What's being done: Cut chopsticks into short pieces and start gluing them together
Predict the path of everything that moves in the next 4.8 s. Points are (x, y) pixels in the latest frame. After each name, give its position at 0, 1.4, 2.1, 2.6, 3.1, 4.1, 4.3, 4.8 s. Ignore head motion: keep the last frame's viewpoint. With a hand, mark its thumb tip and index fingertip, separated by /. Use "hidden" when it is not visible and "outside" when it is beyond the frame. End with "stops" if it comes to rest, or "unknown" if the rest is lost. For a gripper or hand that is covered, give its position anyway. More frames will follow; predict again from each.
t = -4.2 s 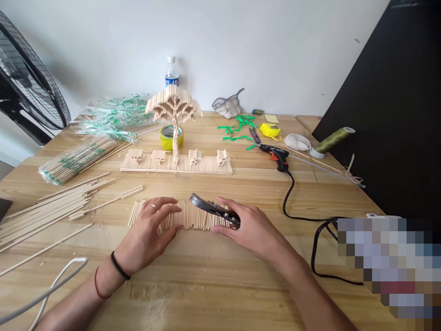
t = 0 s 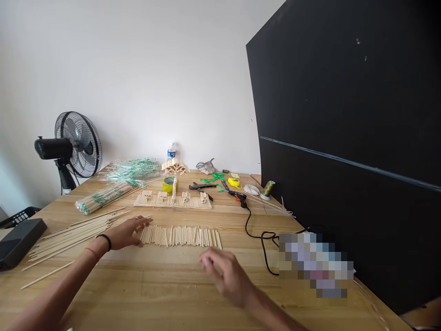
black hot glue gun: (239, 197) (252, 186) (249, 174) (248, 174) (241, 176) (229, 221) (230, 221) (223, 225)
left hand: (140, 241)/(153, 221) (151, 222)/(153, 205) (153, 223)/(154, 207) (158, 225)/(160, 210) (177, 242)/(182, 223) (167, 263)/(181, 250) (161, 255)/(173, 238) (171, 247)/(179, 228)
right hand: (204, 260)/(200, 269) (247, 190)/(248, 189) (245, 178)/(243, 178) (241, 176)/(239, 176) (232, 175)/(232, 174) (218, 219)/(221, 224) (218, 220)/(220, 224) (215, 223)/(211, 227)

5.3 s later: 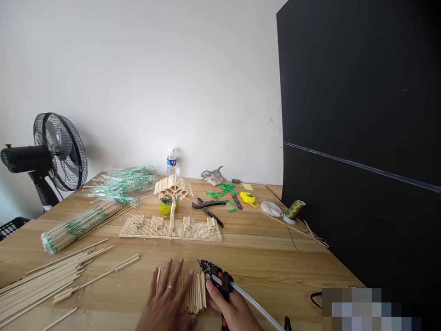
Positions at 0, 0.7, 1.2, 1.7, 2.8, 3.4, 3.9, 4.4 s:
black hot glue gun: (218, 278) (221, 279) (211, 285) hidden (217, 282) (220, 282) (219, 289) (212, 293)
left hand: (188, 312)/(193, 273) (160, 286)/(159, 264) (159, 323)/(175, 277) (167, 303)/(177, 280) (165, 310)/(180, 278) (169, 307)/(181, 277) (168, 312)/(181, 279) (170, 306)/(185, 280)
right hand: (204, 286)/(198, 267) (214, 281)/(203, 277) (203, 286)/(197, 288) unknown

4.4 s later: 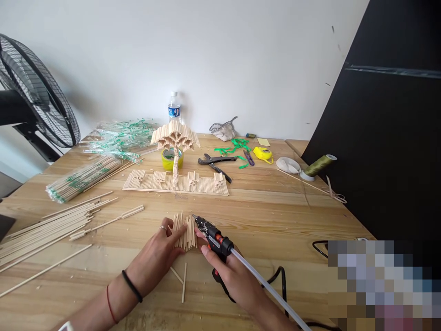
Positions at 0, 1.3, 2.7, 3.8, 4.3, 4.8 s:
black hot glue gun: (214, 239) (221, 221) (231, 230) (233, 223) (240, 225) (248, 228)
bunch of short chopstick pieces: (185, 232) (188, 211) stops
short chopstick piece: (176, 275) (176, 275) (176, 275) (176, 275) (182, 273) (191, 286)
left hand: (175, 245)/(188, 227) (184, 226)/(187, 203) (171, 290)/(181, 273) (179, 294)/(187, 257) (179, 280)/(193, 254) (182, 300)/(200, 268)
right hand: (201, 242)/(196, 231) (208, 221)/(201, 215) (218, 235)/(223, 248) (227, 224)/(222, 236) (229, 227)/(227, 238) (236, 233)/(234, 244)

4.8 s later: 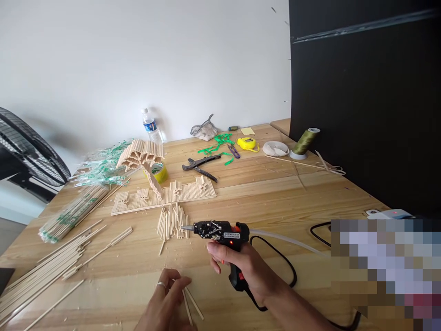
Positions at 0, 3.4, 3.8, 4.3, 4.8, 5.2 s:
black hot glue gun: (222, 234) (228, 271) (225, 267) (226, 266) (219, 264) (224, 269)
short chopstick piece: (187, 308) (170, 259) stops
left hand: (181, 325)/(192, 285) (168, 274)/(166, 248) (168, 276)/(165, 248) stops
right hand: (207, 243)/(212, 254) (213, 283)/(212, 265) (208, 279)/(209, 264) (209, 280)/(209, 267) (203, 274)/(206, 274) (209, 283)/(211, 271)

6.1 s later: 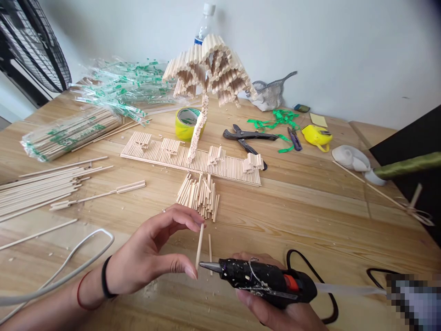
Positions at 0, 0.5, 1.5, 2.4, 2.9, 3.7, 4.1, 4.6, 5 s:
black hot glue gun: (265, 279) (265, 278) (264, 270) (266, 265) (267, 263) (267, 255) (279, 241) (258, 246) (256, 248)
short chopstick piece: (199, 247) (199, 247) (200, 247) (201, 248) (202, 250) (202, 249) (205, 256) (209, 255) (209, 253)
left hand: (199, 276)/(203, 232) (199, 276)/(202, 232) (199, 272)/(202, 231) (199, 276)/(203, 230) (200, 277)/(204, 231) (200, 275)/(203, 233) (201, 269)/(212, 245) (206, 264)/(218, 244) (207, 264)/(217, 241)
right hand: (239, 290)/(233, 263) (239, 284)/(232, 264) (238, 272)/(237, 281) (239, 264)/(245, 285) (239, 261)/(244, 278) (240, 252)/(251, 278) (253, 236)/(240, 246) (238, 245)/(223, 245) (235, 248)/(221, 249)

